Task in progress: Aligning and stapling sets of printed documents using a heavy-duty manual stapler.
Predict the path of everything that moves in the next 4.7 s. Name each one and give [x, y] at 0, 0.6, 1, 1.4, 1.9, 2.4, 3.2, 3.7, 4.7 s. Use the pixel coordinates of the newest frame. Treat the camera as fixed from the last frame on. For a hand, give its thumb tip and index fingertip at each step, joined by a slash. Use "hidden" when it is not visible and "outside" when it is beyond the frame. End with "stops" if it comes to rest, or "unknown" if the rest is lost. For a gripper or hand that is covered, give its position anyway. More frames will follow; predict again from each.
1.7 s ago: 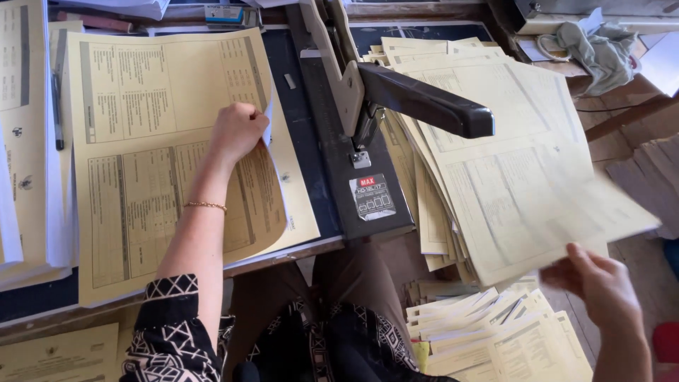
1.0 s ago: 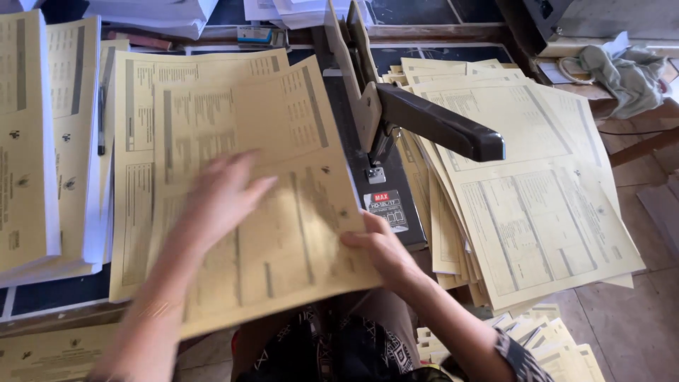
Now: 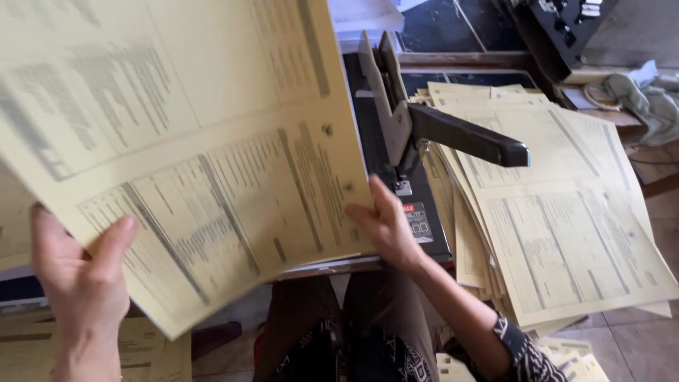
yellow printed document set: [196, 149] [227, 168] [345, 221] [364, 201] [360, 201] [364, 203] [367, 204] [438, 193] [430, 193]
left hand: [127, 222]/[92, 198] [137, 208]/[108, 164] [283, 227]/[275, 223] [306, 189]/[276, 154] [306, 193]/[306, 166] [308, 195]/[308, 163] [302, 193]/[276, 154] [362, 185]/[343, 146] [366, 184]/[347, 145]
right hand: [347, 207]/[348, 191] [357, 178]/[364, 164] [427, 243]/[436, 207] [438, 220]/[451, 196] [456, 125]/[440, 112] [416, 218]/[426, 165] [433, 228]/[439, 223] [511, 219]/[517, 194] [436, 176]/[428, 126]

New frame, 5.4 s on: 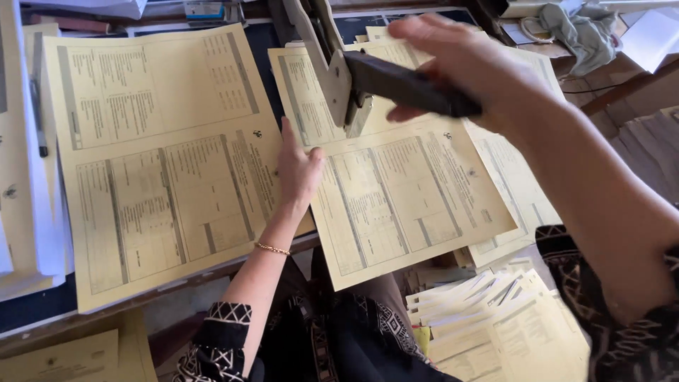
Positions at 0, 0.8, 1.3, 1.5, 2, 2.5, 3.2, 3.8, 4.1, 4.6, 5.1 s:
yellow printed document set: [384, 157] [398, 161] [555, 134] [524, 152] [495, 136] stops
yellow printed document set: [170, 154] [169, 148] [166, 152] [167, 152] [203, 167] [280, 204] [316, 161] [313, 168] [307, 168] [298, 168] [321, 175]
left hand: [312, 150]/[285, 111] [262, 119]/[262, 128] [254, 115]/[260, 124] [251, 118]/[261, 131] [292, 135]/[290, 143] [195, 236]/[172, 192] [256, 177]/[253, 141] [259, 182]/[256, 152] [255, 181]/[252, 147] [251, 182]/[214, 130] [253, 181]/[204, 138]
right hand: [393, 30]/[384, 35] [424, 261]/[417, 263] [640, 233]/[644, 233] [569, 224]/[559, 237] [296, 209]/[298, 199] [391, 261]/[385, 242] [396, 197]/[412, 166] [444, 6]/[429, 23] [378, 139]/[389, 84] [371, 155]/[373, 92] [398, 191]/[405, 154]

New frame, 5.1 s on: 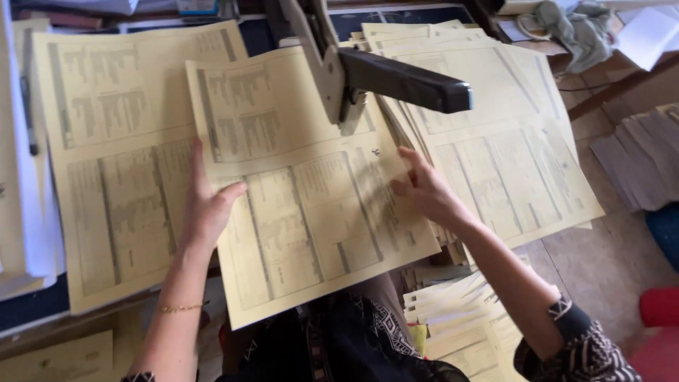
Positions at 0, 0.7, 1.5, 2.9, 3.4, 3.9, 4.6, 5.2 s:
yellow printed document set: [308, 175] [386, 151] [381, 151] [376, 152] [452, 137] [505, 144] [496, 113] [496, 113]
yellow printed document set: [143, 159] [143, 159] [143, 159] [143, 159] [143, 159] [143, 159] [158, 153] [156, 150]
left hand: [245, 182]/[195, 138] [311, 158]/[285, 120] [302, 156]/[282, 122] [303, 152]/[285, 123] [306, 151]/[301, 129] [303, 153]/[308, 139] [262, 141]/[256, 141] [257, 143]/[249, 134]
right hand: [392, 192]/[399, 154] [471, 170]/[462, 146] [412, 31]/[407, 18] [394, 277]/[387, 296] [525, 217]/[517, 206] [591, 242]/[584, 239] [571, 200]/[615, 199] [288, 198]/[278, 183]

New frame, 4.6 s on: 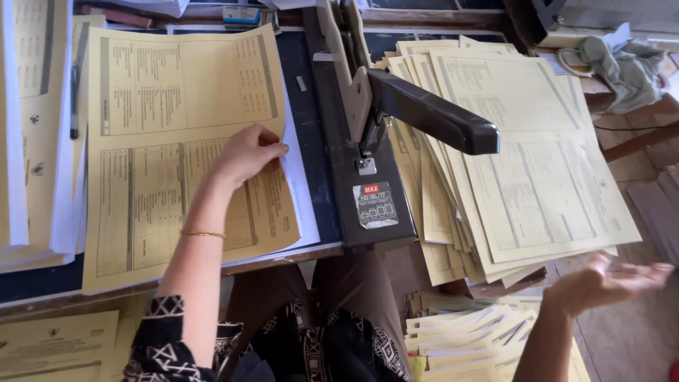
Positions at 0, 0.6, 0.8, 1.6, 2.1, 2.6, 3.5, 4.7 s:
yellow printed document set: [186, 149] [183, 145] [179, 144] [177, 145] [178, 144] [176, 148] [316, 202] [322, 185]
left hand: [284, 150]/[279, 149] [280, 151]/[273, 141] [278, 146]/[271, 139] [282, 145]/[272, 136] [283, 151]/[276, 139] [268, 155]/[274, 138] [240, 219]/[251, 188] [262, 199]/[257, 154]
right hand: [598, 250]/[649, 256] [301, 209]/[294, 192] [271, 191]/[274, 186] [284, 161]/[276, 161] [277, 155]/[272, 159] [254, 163]/[274, 167] [404, 232]/[411, 212] [379, 195]/[386, 135]

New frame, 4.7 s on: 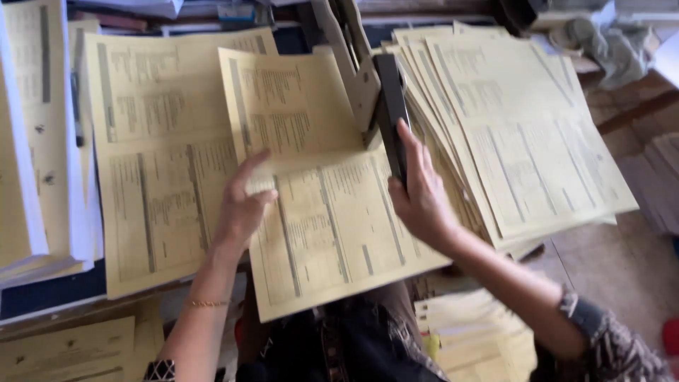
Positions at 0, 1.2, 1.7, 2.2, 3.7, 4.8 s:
yellow printed document set: [334, 175] [346, 183] [407, 166] [403, 162] [408, 163] [480, 149]
thick stack of yellow and white forms: [13, 143] [13, 143] [13, 143] [13, 143] [13, 143] outside
left hand: [276, 193]/[267, 150] [273, 199]/[235, 146] [331, 170]/[304, 135] [328, 158]/[310, 130] [167, 121]/[168, 107] outside
right hand: [392, 181]/[397, 122] [450, 232]/[442, 213] [508, 206]/[500, 189] [518, 172]/[523, 148] unknown

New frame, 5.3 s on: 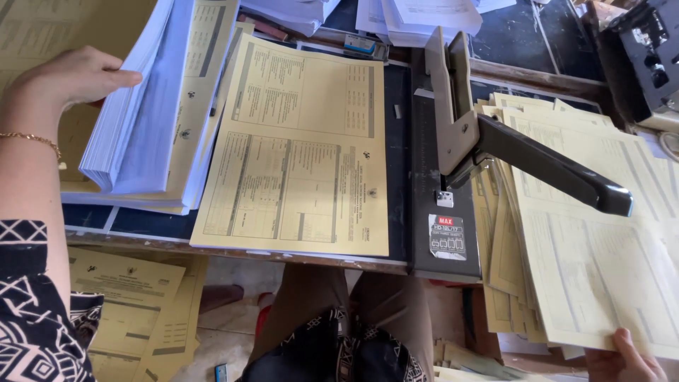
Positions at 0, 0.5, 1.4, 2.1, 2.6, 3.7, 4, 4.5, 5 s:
thick stack of yellow and white forms: [74, 80] [83, 78] [62, 75] [46, 79] [46, 78] [317, 155] [304, 127] stops
left hand: [138, 76]/[104, 85] [142, 76]/[100, 76] [125, 86]/[122, 94] [116, 80]/[107, 76] [122, 84]/[99, 99] [403, 174]/[406, 175] [368, 168]/[375, 168] [389, 152]/[374, 144] [371, 149]/[363, 146]
right hand: [616, 328]/[602, 339] [530, 357]/outside [414, 350]/[404, 339] [394, 370]/[381, 354] [393, 372]/[381, 353] [411, 358]/[396, 340] [408, 316]/[393, 302] [377, 202]/[363, 191] [376, 215]/[365, 200]

